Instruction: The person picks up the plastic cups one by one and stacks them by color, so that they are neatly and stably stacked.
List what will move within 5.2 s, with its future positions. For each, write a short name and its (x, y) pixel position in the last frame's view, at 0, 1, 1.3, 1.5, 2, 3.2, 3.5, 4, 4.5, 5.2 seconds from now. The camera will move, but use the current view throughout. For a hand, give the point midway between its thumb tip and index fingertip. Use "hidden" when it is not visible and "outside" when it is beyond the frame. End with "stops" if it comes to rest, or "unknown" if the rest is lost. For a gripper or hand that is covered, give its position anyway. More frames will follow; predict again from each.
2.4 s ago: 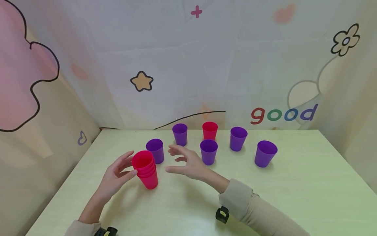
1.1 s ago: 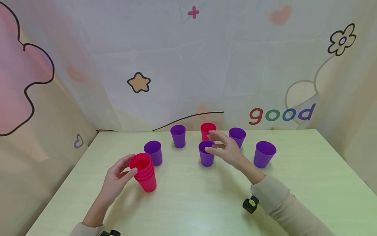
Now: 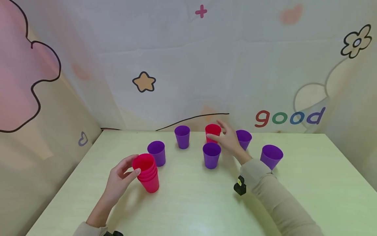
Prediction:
red plastic cup: (213, 133) (213, 133) (212, 132) (212, 131) (213, 129) (209, 133) (205, 137) (193, 144) (182, 148) (160, 144)
right hand: (213, 126) (213, 126) (213, 125) (212, 124) (213, 121) (209, 123) (205, 128) (195, 135) (183, 138) (164, 134)

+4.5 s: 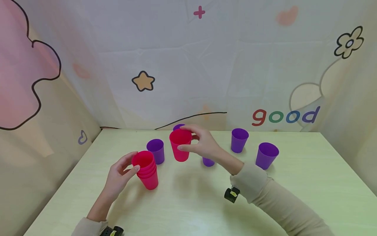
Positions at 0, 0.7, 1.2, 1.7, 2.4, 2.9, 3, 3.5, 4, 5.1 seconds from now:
red plastic cup: (181, 145) (159, 141) (148, 144) (145, 146) (144, 153) (143, 155) stops
right hand: (182, 136) (163, 132) (153, 134) (149, 136) (148, 146) (148, 149) (148, 149) (148, 152) (154, 151) (195, 157)

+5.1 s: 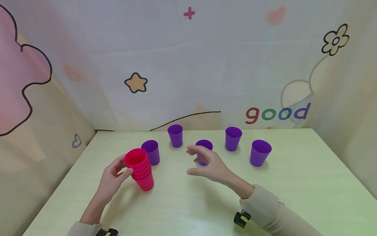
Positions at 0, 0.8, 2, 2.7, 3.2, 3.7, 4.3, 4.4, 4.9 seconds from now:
left hand: (138, 158) (138, 158) (122, 155) (158, 159) (186, 154) (194, 143) (199, 140) (200, 140) (204, 144)
right hand: (189, 156) (222, 159) (263, 157) (267, 146) (263, 144) (262, 145) stops

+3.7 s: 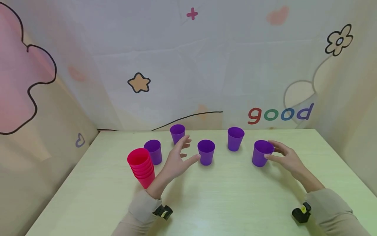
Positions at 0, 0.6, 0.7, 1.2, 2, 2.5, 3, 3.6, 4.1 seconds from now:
purple plastic cup: (206, 152) (206, 152) (206, 152) (206, 151) (208, 151) (216, 145) (229, 139) (241, 133) (252, 133)
left hand: (196, 143) (201, 139) (202, 140) (206, 144) (210, 144) (218, 139) (230, 133) (242, 126) (251, 127)

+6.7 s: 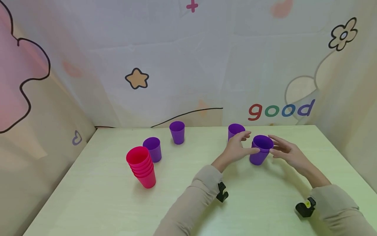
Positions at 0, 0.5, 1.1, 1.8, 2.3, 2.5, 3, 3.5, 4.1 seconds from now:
left hand: (253, 139) (240, 133) (228, 128) (230, 127) (234, 128) (235, 129) (236, 131) (237, 130) (237, 126)

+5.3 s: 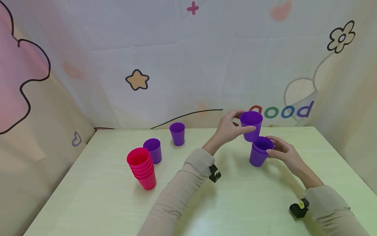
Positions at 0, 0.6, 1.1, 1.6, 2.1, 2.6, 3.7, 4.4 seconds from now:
purple plastic cup: (252, 126) (261, 128) (265, 131) (264, 137) (265, 141) stops
left hand: (248, 120) (257, 122) (262, 125) (260, 133) (260, 139) (260, 138) (240, 138) (223, 142)

